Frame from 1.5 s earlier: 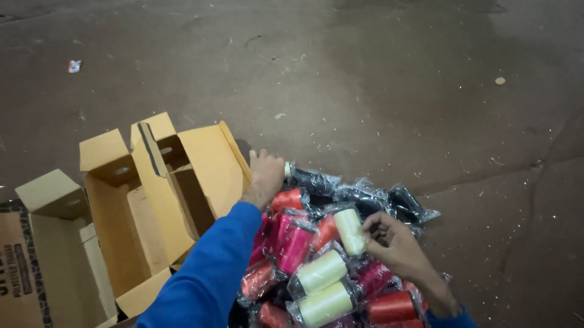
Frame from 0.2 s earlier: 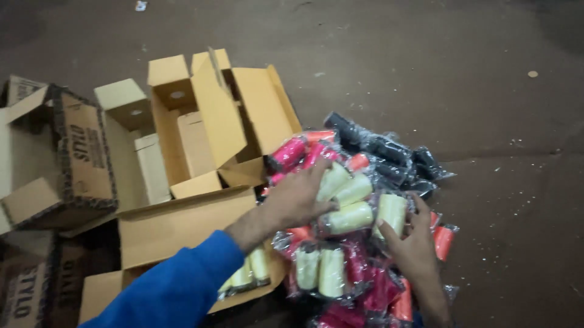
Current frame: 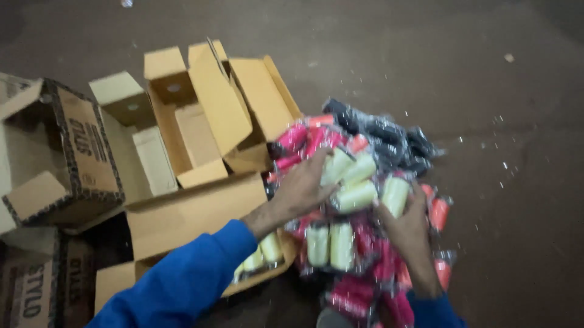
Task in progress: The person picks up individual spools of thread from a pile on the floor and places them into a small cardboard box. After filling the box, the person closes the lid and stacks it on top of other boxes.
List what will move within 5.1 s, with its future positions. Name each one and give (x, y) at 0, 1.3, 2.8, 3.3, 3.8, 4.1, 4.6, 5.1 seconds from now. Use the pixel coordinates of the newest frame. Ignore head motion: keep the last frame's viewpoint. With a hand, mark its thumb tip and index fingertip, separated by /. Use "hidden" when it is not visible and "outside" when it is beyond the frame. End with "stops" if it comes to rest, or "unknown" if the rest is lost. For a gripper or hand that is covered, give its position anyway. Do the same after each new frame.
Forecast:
pale yellow thread spool: (336, 167) (156, 264) (172, 268) (166, 274) (149, 288) hidden hidden hidden
pale yellow thread spool: (393, 198) (366, 238) (200, 270) (196, 273) (180, 280) (150, 287) (153, 285) (164, 275)
left hand: (337, 189)/(333, 153) (167, 277)/(143, 251) (185, 279)/(178, 279) (201, 285)/(178, 276) (163, 311)/(154, 292) (155, 312)/(139, 290) (168, 310)/(150, 284) (172, 313)/(166, 283)
right hand: (373, 198)/(413, 178) (355, 239)/(380, 224) (185, 283)/(221, 242) (182, 281)/(215, 243) (167, 286)/(196, 257) (148, 293)/(166, 286) (166, 293)/(167, 263) (177, 282)/(174, 256)

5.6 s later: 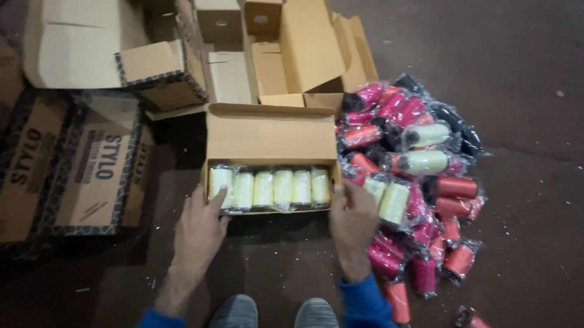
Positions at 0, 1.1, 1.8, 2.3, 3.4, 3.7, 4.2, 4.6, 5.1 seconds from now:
pale yellow thread spool: (372, 191) (255, 184) (243, 182) stops
pale yellow thread spool: (394, 202) (394, 202) (394, 202) (394, 202) (376, 200) (381, 199) (268, 183) stops
left hand: (227, 221)/(224, 191) (227, 221)/(225, 190) (225, 212)/(233, 184) (247, 224)/(244, 187) (254, 222)/(243, 183) (252, 223)/(245, 184) (251, 226)/(245, 184) (250, 226)/(245, 185) (272, 226)/(261, 187)
right hand: (335, 190)/(342, 186) (269, 175)/(270, 173) (238, 192)/(245, 171) (248, 205)/(243, 184) (357, 198)/(395, 191) (360, 196)/(395, 188) (264, 183)/(284, 167) (258, 183)/(275, 172) (268, 195)/(270, 185)

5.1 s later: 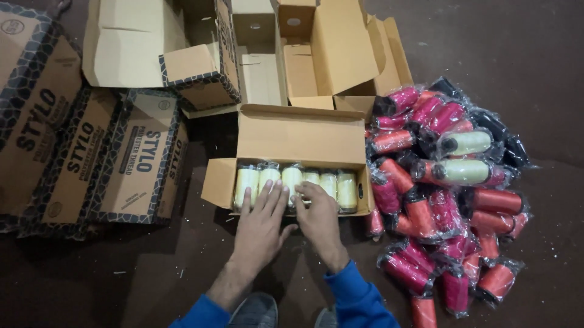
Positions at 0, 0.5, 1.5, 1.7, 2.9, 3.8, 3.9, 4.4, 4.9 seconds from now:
pale yellow thread spool: (464, 171) (464, 171) (464, 171) (464, 171) (464, 171) (314, 185) stops
left hand: (295, 227)/(287, 188) (290, 220)/(288, 188) (292, 218)/(292, 188) (295, 220)/(292, 188) (295, 220)/(291, 187) (312, 224)/(301, 184) (315, 226)/(311, 183) (309, 221)/(310, 182) (308, 218)/(313, 184)
right hand: (293, 196)/(296, 186) (291, 197)/(290, 186) (302, 200)/(300, 191) (332, 192)/(327, 186) (453, 183)/(454, 184) (313, 196)/(317, 175) (318, 201)/(314, 176) (313, 202)/(309, 178) (331, 194)/(329, 174)

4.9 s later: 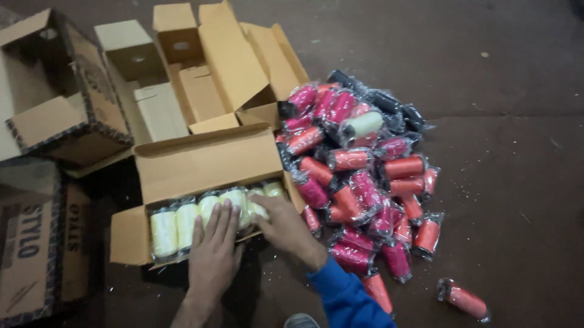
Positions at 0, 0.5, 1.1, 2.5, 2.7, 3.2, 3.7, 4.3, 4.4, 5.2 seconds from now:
pale yellow thread spool: (364, 124) (362, 124) (363, 121) (258, 197) (255, 200) (252, 202) (251, 200) (255, 201) (257, 203) hidden
coral orange thread spool: (350, 159) (350, 159) (350, 159) (350, 159) (350, 159) (350, 159) (350, 159) (350, 159) (350, 159) (380, 163)
left hand: (243, 242)/(236, 208) (248, 239)/(238, 206) (249, 239)/(239, 206) (267, 239)/(264, 196) (261, 237)/(259, 199) (259, 232)/(259, 198) (260, 235)/(261, 198) (262, 234)/(263, 199) (266, 235)/(264, 199) (312, 210)/(308, 175)
right hand: (257, 213)/(250, 193) (368, 139)/(358, 108) (361, 136)/(358, 114) (264, 215)/(263, 200) (261, 221)/(263, 198) (258, 219)/(263, 195) (259, 219)/(264, 196) (271, 218)/(269, 208) (287, 199)/(285, 195) (354, 179)/(349, 164)

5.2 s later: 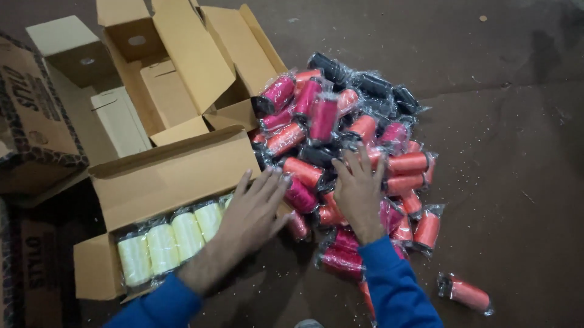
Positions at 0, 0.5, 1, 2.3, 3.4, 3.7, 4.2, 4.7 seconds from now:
pale yellow thread spool: hidden hidden hidden (280, 138) (280, 140) (280, 143) (293, 141) (290, 158)
magenta thread spool: (323, 118) (323, 118) (332, 117) (357, 128) (358, 136) stops
coral orange thread spool: (367, 159) (370, 158) (369, 164) (381, 175) stops
left hand: (295, 218)/(288, 180) (307, 193)/(301, 164) (310, 222)/(316, 192) (300, 181)/(304, 157) (309, 229)/(295, 190) (306, 228)/(292, 190) (305, 229)/(289, 190) (285, 232)/(279, 211)
right hand: (341, 177)/(334, 161) (338, 170)/(335, 159) (319, 145)/(323, 128) (326, 149)/(335, 138) (280, 156)/(287, 141) (286, 146)/(285, 147) (308, 141)/(308, 143) (323, 160)/(319, 162)

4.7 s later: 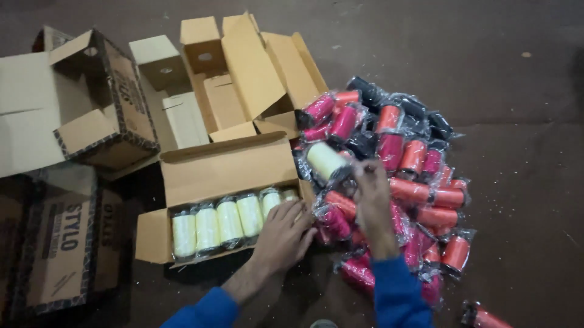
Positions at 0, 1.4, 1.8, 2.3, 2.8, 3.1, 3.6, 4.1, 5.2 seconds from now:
pale yellow thread spool: (327, 162) (292, 205) (291, 204) (293, 204) (291, 204) (291, 204) (291, 204) (291, 204) hidden
left hand: (314, 231)/(310, 211) (316, 240)/(309, 201) (308, 236)/(297, 199) (260, 236)/(252, 204) (260, 242)/(250, 209) (254, 253)/(234, 218) (256, 257)/(233, 221) (251, 261)/(235, 227) (210, 265)/(185, 242)
right hand: (357, 166)/(353, 168) (318, 210)/(323, 200) (307, 213)/(307, 196) (269, 236)/(269, 205) (265, 236)/(260, 207) (255, 238)/(247, 212) (258, 236)/(249, 213) (261, 234)/(258, 211) (319, 209)/(325, 210)

